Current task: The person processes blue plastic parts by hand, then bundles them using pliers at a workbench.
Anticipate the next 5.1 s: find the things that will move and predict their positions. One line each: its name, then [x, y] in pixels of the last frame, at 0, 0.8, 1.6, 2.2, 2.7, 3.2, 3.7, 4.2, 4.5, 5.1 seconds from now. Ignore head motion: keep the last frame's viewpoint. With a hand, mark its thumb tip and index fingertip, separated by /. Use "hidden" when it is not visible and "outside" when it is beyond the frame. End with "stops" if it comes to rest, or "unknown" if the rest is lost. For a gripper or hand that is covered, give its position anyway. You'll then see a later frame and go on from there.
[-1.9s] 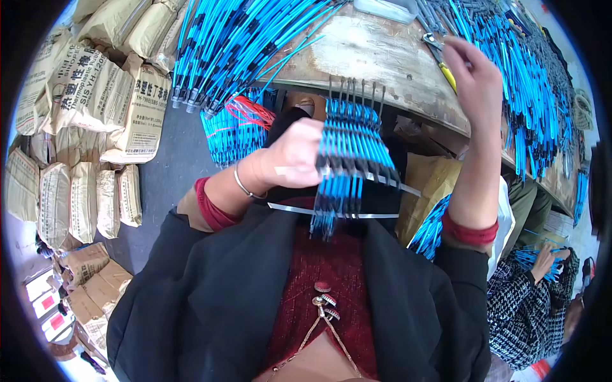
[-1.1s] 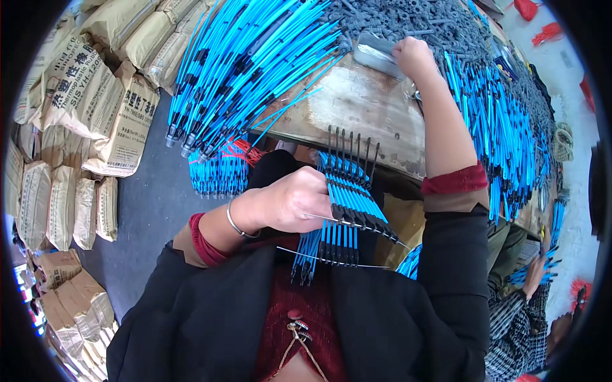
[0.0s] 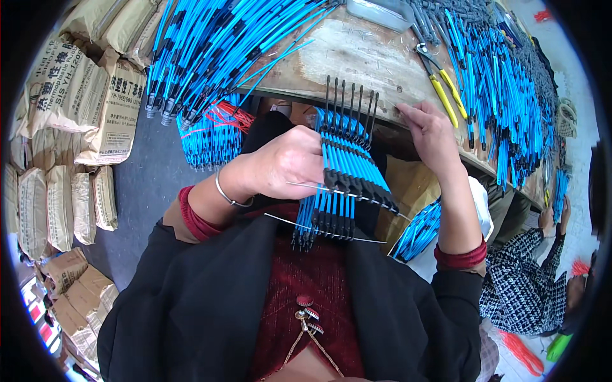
bundle of blue and black umbrella ribs: [344, 162] [334, 161] [329, 157] [326, 156] [334, 157] [338, 157] [337, 152] [342, 151] [340, 148] [336, 149]
left hand: [329, 191]/[348, 176] [315, 190]/[338, 175] [317, 188]/[346, 165] [309, 185]/[342, 157] [314, 198]/[343, 172] [327, 191]/[348, 177] [329, 180]/[348, 177] [327, 175]/[348, 176] stops
right hand: [410, 118]/[401, 105] [397, 100]/[387, 90] [385, 89]/[378, 81] [383, 85]/[371, 73] [384, 95]/[361, 85] [394, 99]/[377, 92] [393, 94]/[378, 92] [386, 88]/[374, 88] [385, 89]/[367, 82] [381, 92]/[363, 82]

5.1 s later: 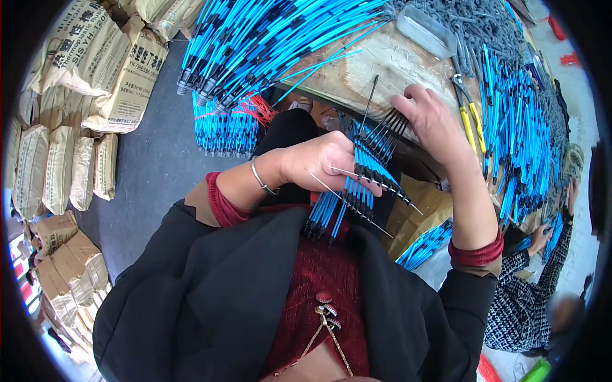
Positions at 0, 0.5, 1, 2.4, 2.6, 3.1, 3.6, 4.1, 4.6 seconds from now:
bundle of blue and black umbrella ribs: [365, 162] [367, 162] [363, 179] [346, 184] [342, 184] [341, 192] [349, 174] [352, 172] [349, 169]
left hand: [353, 189]/[376, 191] [345, 180]/[377, 188] [343, 203]/[369, 211] [350, 202]/[362, 182] [338, 208]/[350, 179] [351, 178]/[361, 163] [346, 157]/[355, 141] [337, 137]/[340, 124] [478, 28]/[487, 8]
right hand: [415, 115]/[399, 102] [414, 110]/[396, 98] [404, 121]/[381, 103] [332, 182]/[359, 171] [330, 180]/[353, 173] [329, 179]/[350, 170] [338, 167]/[357, 158] stops

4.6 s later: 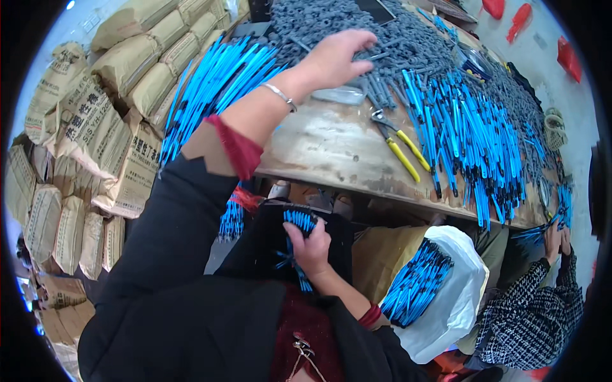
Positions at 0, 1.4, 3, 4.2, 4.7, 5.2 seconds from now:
bundle of blue and black umbrella ribs: [298, 229] [293, 239] [290, 241] [292, 233] [288, 233] [283, 232]
gray plastic slotted hub: hidden [247, 194] [269, 196] [276, 195] [272, 198] [267, 194]
left hand: [365, 63]/[366, 38] [246, 194]/[257, 191] [263, 195]/[274, 174] [278, 212]/[277, 183] [271, 213]/[274, 185] [269, 210]/[266, 187]

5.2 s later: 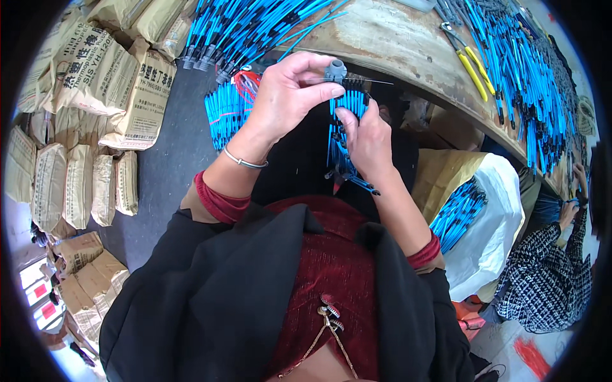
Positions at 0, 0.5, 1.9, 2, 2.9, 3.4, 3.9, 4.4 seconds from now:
bundle of blue and black umbrella ribs: [344, 126] [340, 136] [355, 139] [350, 142] [334, 140] [337, 137] [333, 137] [329, 144]
gray plastic slotted hub: [336, 73] [332, 83] [364, 77] [358, 75] [327, 85] [334, 86] [324, 79] [319, 93]
left hand: [337, 92]/[334, 65] [328, 97]/[334, 69] [372, 95]/[359, 73] [363, 93]/[351, 71] [333, 105]/[326, 75] [332, 108]/[333, 73] [337, 98]/[327, 74] [321, 108]/[329, 85]
right hand: [339, 110]/[356, 104] [342, 108]/[348, 104] [359, 104]/[356, 104] [350, 107]/[352, 107] [335, 126]/[347, 122] [338, 117]/[352, 109] [334, 115]/[349, 93] [331, 119]/[337, 118]

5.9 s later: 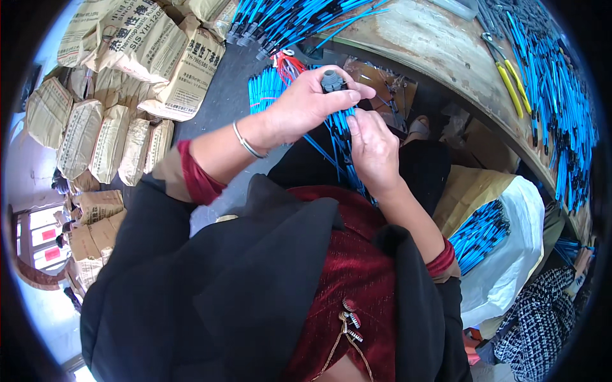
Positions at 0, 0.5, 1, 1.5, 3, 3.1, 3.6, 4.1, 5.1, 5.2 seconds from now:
bundle of blue and black umbrella ribs: [341, 136] [361, 146] [373, 144] [362, 137] [362, 153] [363, 154] [362, 155] [371, 158] [374, 170] [374, 169]
gray plastic slotted hub: [333, 82] [359, 91] [371, 95] [380, 86] [398, 103] [401, 103] [402, 115] [404, 120] [414, 132] [414, 131]
yellow-handled pliers: [504, 66] [504, 66] [505, 64] [561, 113] [458, 132] [462, 133] [447, 164] [449, 175] [445, 180] [449, 181]
left hand: [359, 94]/[358, 91] [383, 109]/[379, 107] [397, 120]/[402, 109] [403, 112]/[409, 96] [421, 151]/[416, 120] [426, 152]/[417, 121] [424, 154]/[419, 124] [421, 168]/[422, 142] [426, 169]/[426, 149] [427, 169]/[426, 149]
right hand: [352, 120]/[353, 113] [389, 134]/[390, 129] [522, 82]/[529, 73] [561, 113]/[562, 101] [479, 145]/[468, 125] [481, 146]/[463, 129] [467, 189]/[465, 153] [444, 209]/[465, 159] [445, 217]/[454, 165] [453, 212]/[455, 170]

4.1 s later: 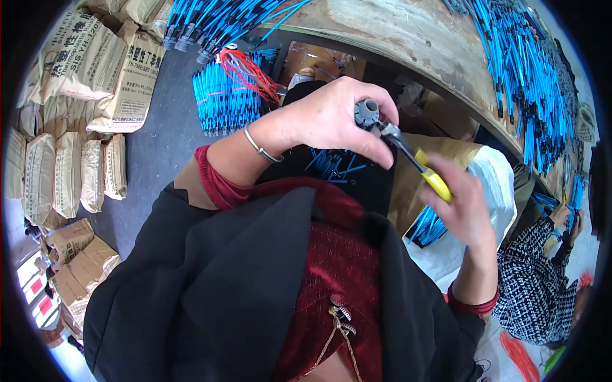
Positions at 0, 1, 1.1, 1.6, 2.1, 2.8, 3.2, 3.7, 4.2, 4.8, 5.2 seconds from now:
bundle of blue and black umbrella ribs: [335, 158] [338, 167] [339, 166] [334, 165] [334, 160] [336, 145] [339, 150] [332, 152] [337, 158] [335, 163] [331, 157]
gray plastic slotted hub: [367, 113] [378, 123] [377, 121] [370, 118] [365, 106] [354, 86] [357, 92] [354, 93] [365, 103] [371, 119] [360, 109]
yellow-handled pliers: [418, 163] [415, 171] [419, 173] [415, 173] [417, 160] [406, 134] [445, 152] [423, 132] [420, 147] [392, 196] [394, 177]
left hand: [389, 163]/[387, 133] [394, 160]/[392, 139] [395, 161]/[392, 140] [391, 155]/[384, 136] [391, 146]/[382, 125] [379, 129]/[385, 98] [373, 131]/[382, 96] [375, 127]/[372, 104] [382, 145]/[383, 118] [370, 171]/[387, 143] [366, 160]/[379, 131]
right hand: [414, 193]/[432, 141] [417, 201]/[421, 150] [425, 196]/[423, 155] [414, 189]/[408, 183] [422, 179]/[418, 177] [401, 155]/[412, 132] [422, 162]/[452, 133] [422, 139]/[442, 110] [422, 145]/[422, 132] [409, 215]/[393, 168] [405, 227]/[388, 184]

